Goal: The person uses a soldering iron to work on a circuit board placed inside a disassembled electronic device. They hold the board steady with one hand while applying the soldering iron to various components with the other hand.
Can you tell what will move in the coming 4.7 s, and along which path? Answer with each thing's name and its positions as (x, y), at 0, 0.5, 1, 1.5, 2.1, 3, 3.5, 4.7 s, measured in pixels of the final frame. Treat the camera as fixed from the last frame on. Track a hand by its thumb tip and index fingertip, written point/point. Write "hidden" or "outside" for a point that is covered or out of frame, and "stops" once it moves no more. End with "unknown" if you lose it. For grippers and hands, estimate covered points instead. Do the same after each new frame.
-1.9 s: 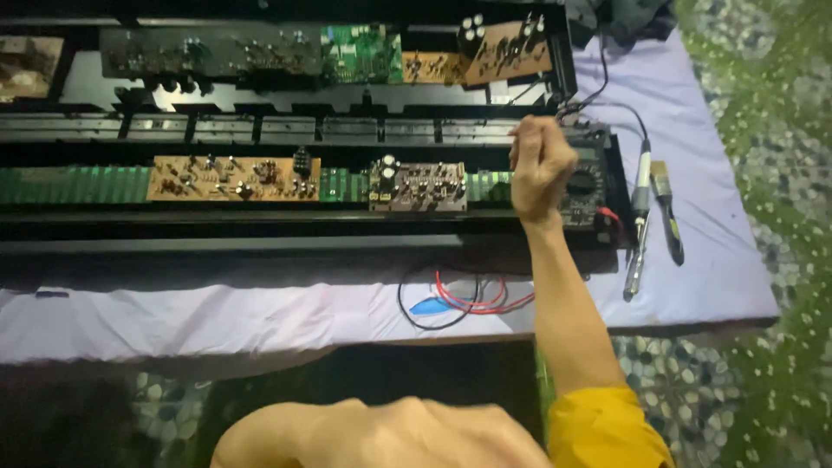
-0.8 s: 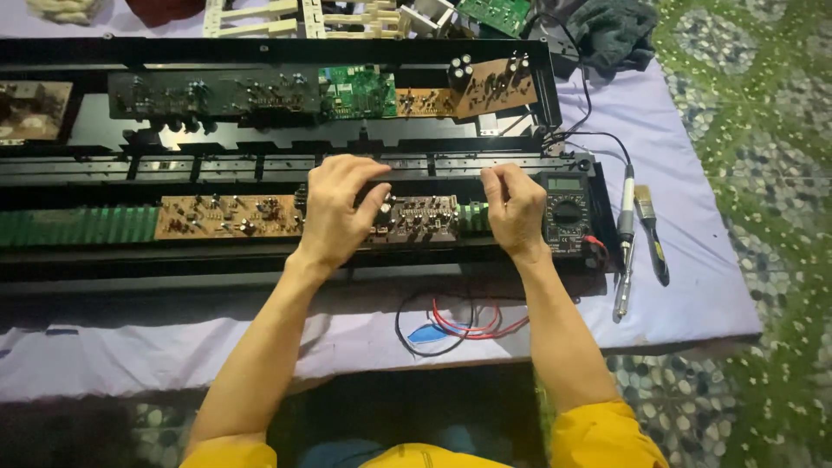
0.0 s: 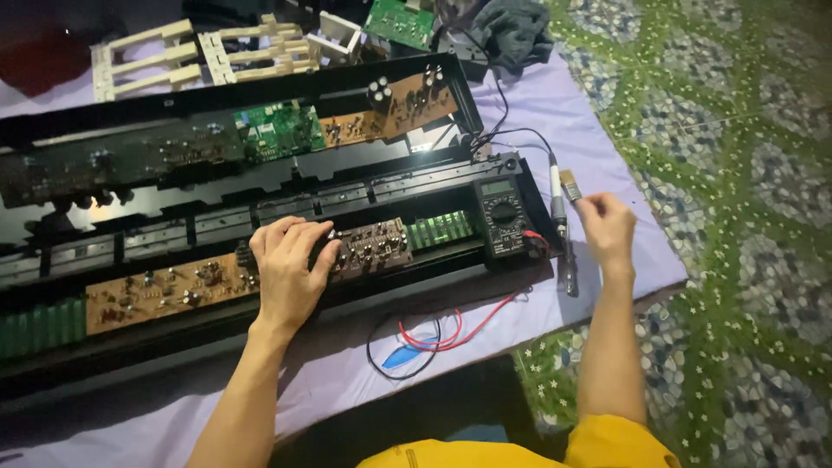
soldering iron with white and grey handle: (558, 208) (556, 200) (563, 136) (434, 169) (442, 171) (435, 174) (433, 173) (422, 178)
left hand: (339, 241)/(330, 226) (337, 241)/(330, 226) (333, 242)/(326, 227) (354, 262)/(334, 222) (351, 258)/(335, 223) (350, 257)/(334, 225) (351, 257)/(334, 225) (362, 274)/(336, 221)
right hand: (583, 199)/(584, 202) (550, 201)/(562, 201) (572, 138)/(559, 140) (418, 173)/(423, 168) (427, 170)/(434, 168) (418, 175)/(426, 172) (417, 175)/(425, 171) (403, 185)/(411, 179)

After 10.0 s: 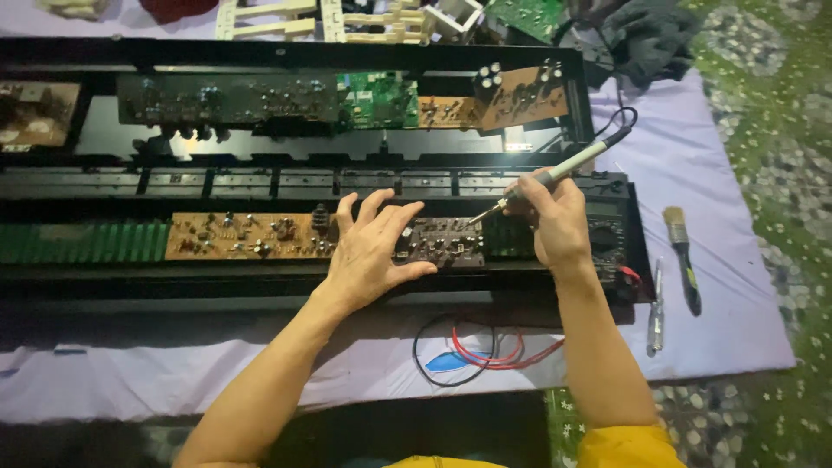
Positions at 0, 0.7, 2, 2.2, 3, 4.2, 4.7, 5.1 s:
soldering iron with white and grey handle: (542, 181) (693, 222) (528, 177) (535, 176) (532, 182) (532, 183) (534, 185) (527, 186)
right hand: (524, 177)/(527, 176) (691, 225)/(683, 220) (511, 174)/(524, 174) (506, 181)/(513, 182) (505, 181)/(510, 182) (503, 186)/(508, 187) stops

